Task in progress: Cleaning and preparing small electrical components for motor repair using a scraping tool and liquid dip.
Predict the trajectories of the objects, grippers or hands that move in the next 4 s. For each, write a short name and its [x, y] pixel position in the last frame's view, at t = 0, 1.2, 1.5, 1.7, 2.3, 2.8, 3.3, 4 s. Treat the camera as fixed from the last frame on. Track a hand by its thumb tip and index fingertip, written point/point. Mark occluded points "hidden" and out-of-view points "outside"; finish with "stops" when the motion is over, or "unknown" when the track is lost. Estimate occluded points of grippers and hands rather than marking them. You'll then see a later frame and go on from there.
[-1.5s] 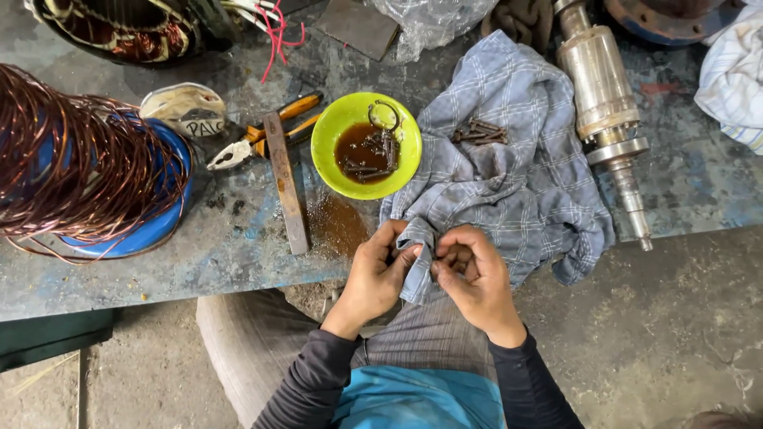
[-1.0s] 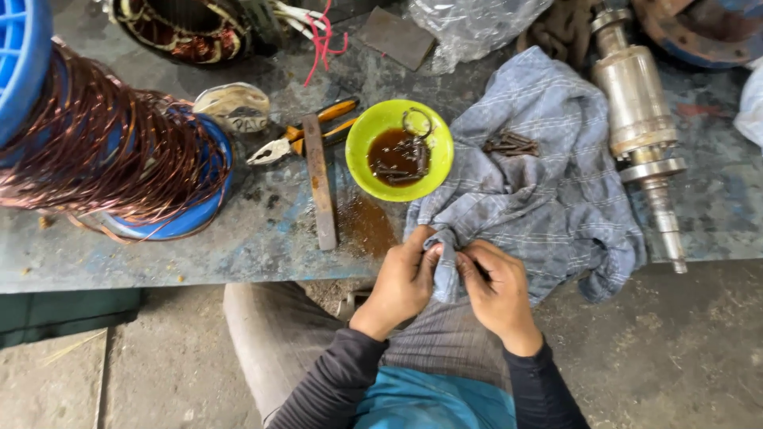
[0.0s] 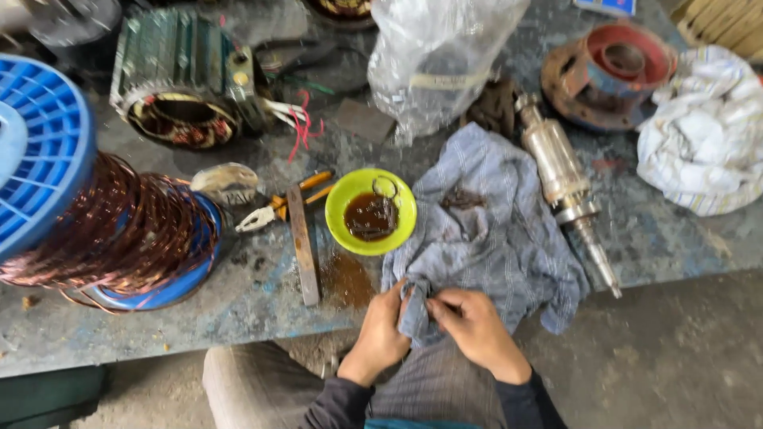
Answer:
blue plaid cloth: [491, 232] [483, 235] [475, 236] stops
flat rusty metal file: [302, 244] [302, 244] [302, 244] [302, 244] [302, 244] [302, 244] [303, 243] [275, 273]
small dark bolt: hidden [524, 272] [524, 233] [516, 191] hidden hidden hidden hidden
left hand: [422, 296]/[423, 308] [425, 294]/[424, 298] [423, 296]/[429, 287] [421, 300]/[427, 290] [416, 306]/[427, 288] [275, 292]/[274, 279] [321, 286]/[292, 264] [270, 308]/[261, 303]
right hand: [427, 300]/[445, 327] [530, 285]/[527, 277] [544, 245]/[527, 257] [532, 200]/[518, 211] [541, 218]/[527, 217] [445, 214]/[439, 205] [380, 236]/[381, 229] [363, 233]/[361, 230]

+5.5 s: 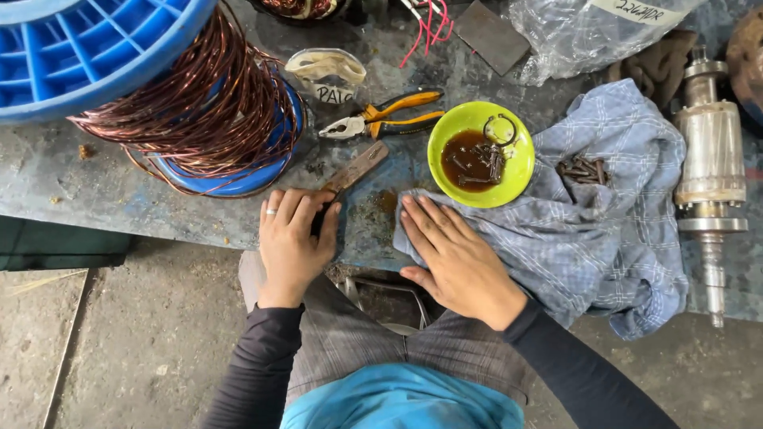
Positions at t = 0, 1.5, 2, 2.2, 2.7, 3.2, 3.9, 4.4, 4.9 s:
blue plaid cloth: [578, 214] [575, 217] [601, 227] [610, 235] [597, 233] [597, 235] [603, 227] stops
flat rusty metal file: [339, 184] [333, 177] [343, 178] [356, 190] [364, 205] [364, 205] [448, 230] [459, 252] [441, 244]
small dark bolt: hidden hidden hidden hidden [524, 257] [465, 242] [400, 224] [424, 237] hidden
left hand: [337, 205]/[330, 200] [335, 201]/[325, 197] [342, 208]/[333, 205] [382, 228]/[374, 226] [523, 263]/[516, 255] [348, 233]/[346, 225] [395, 234]/[393, 226] [427, 242]/[423, 231] [422, 233]/[415, 237]
right hand: [399, 269]/[401, 214] [380, 251]/[416, 188] [450, 295]/[481, 228] [463, 284]/[478, 235] [618, 252]/[620, 216] [617, 247]/[614, 230] [463, 267]/[444, 240] [468, 294]/[471, 244] [440, 278]/[440, 240]

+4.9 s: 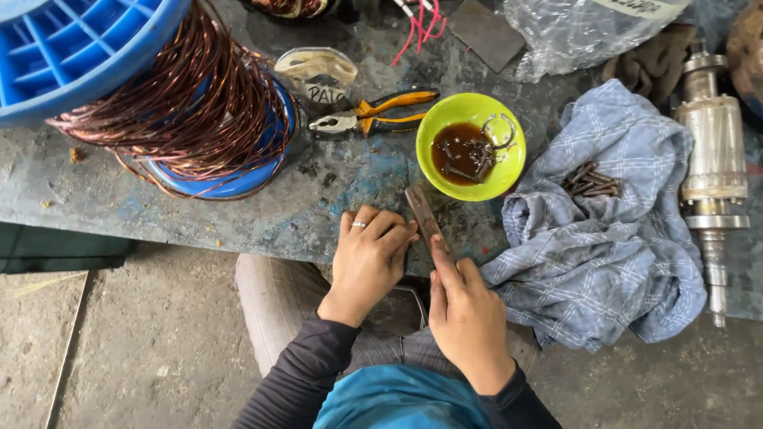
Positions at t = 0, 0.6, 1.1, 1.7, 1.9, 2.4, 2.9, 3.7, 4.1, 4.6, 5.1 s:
flat rusty metal file: [434, 242] [437, 248] [430, 231] [431, 236] [443, 261] [448, 264] [446, 264] [482, 276] [440, 233] [449, 248] [445, 251]
right hand: [435, 277]/[434, 238] [435, 291]/[437, 251] [431, 269]/[432, 230] [434, 277]/[430, 236] [447, 302]/[442, 265] [449, 302]/[445, 264] [448, 298]/[446, 259] [484, 318]/[488, 276] [439, 259]/[434, 228] [444, 278]/[446, 241] [443, 290]/[445, 251]

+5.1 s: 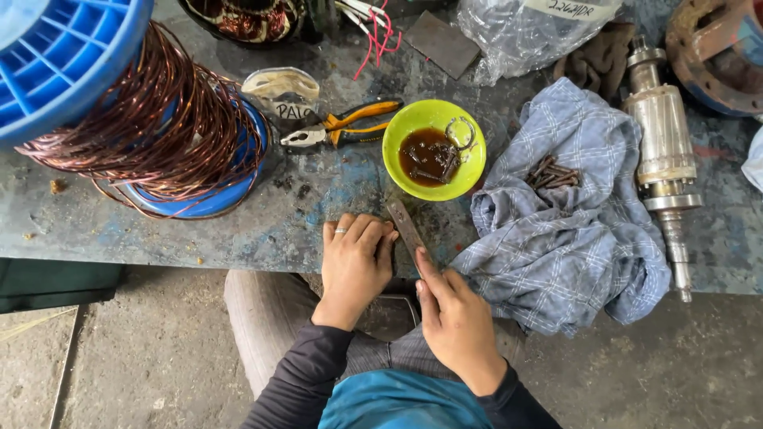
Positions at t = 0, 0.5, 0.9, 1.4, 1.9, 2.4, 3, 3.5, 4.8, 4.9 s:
flat rusty metal file: [417, 249] [406, 227] [419, 243] [440, 264] [415, 237] [436, 263] [428, 257] [420, 249] [422, 246] [416, 236]
right hand: [419, 288]/[418, 250] [413, 254]/[405, 221] [425, 278]/[418, 243] [448, 301]/[442, 264] [417, 263]/[409, 232] [445, 302]/[439, 263] [435, 295]/[431, 258] [424, 290]/[421, 254] [429, 285]/[424, 249] [421, 269]/[417, 237]

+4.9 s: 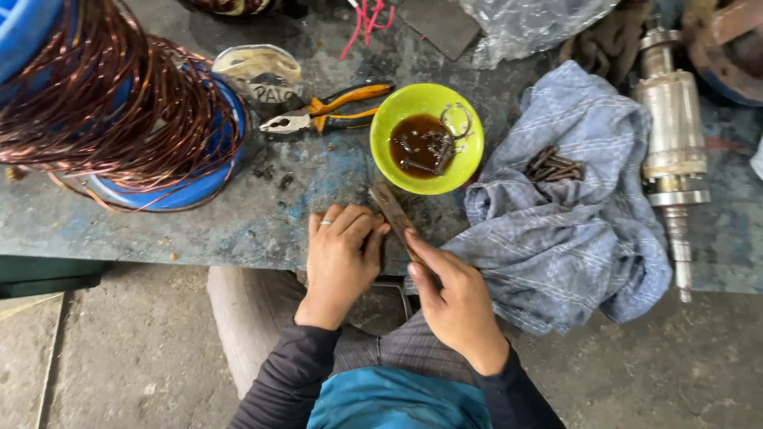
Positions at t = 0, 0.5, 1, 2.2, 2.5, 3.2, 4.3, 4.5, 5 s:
flat rusty metal file: [405, 232] [407, 237] [435, 265] [422, 255] [404, 228] [409, 232] [412, 232] [411, 237] [410, 245]
right hand: [410, 269]/[407, 233] [413, 271]/[408, 236] [444, 311]/[443, 271] [425, 294]/[421, 255] [407, 260]/[405, 224] [411, 266]/[406, 227] [414, 260]/[408, 228] [413, 274]/[409, 237] [406, 286]/[409, 244]

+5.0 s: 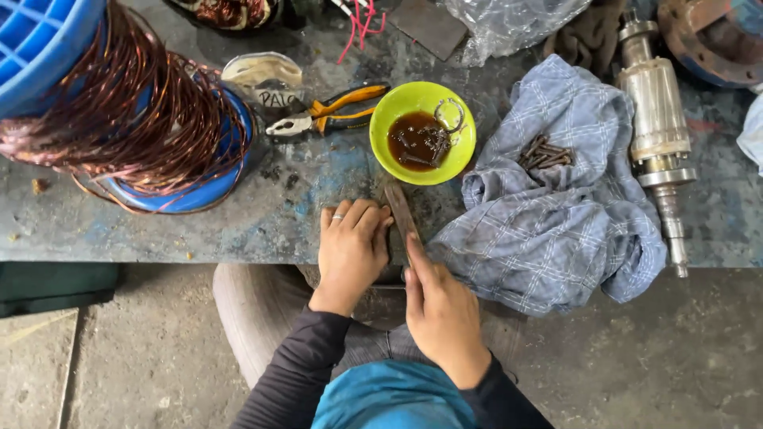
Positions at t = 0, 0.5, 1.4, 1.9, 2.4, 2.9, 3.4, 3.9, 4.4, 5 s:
flat rusty metal file: [410, 236] [412, 242] [419, 248] [415, 238] [414, 235] [406, 229] [411, 229] [407, 228] [401, 218] [407, 223]
right hand: [408, 275]/[409, 236] [416, 283]/[414, 245] [418, 283]/[412, 244] [419, 270]/[412, 234] [419, 270]/[412, 232] [414, 262]/[407, 227] [419, 258]/[409, 228] [411, 264]/[409, 229] [405, 249]/[398, 217] [411, 250]/[401, 221]

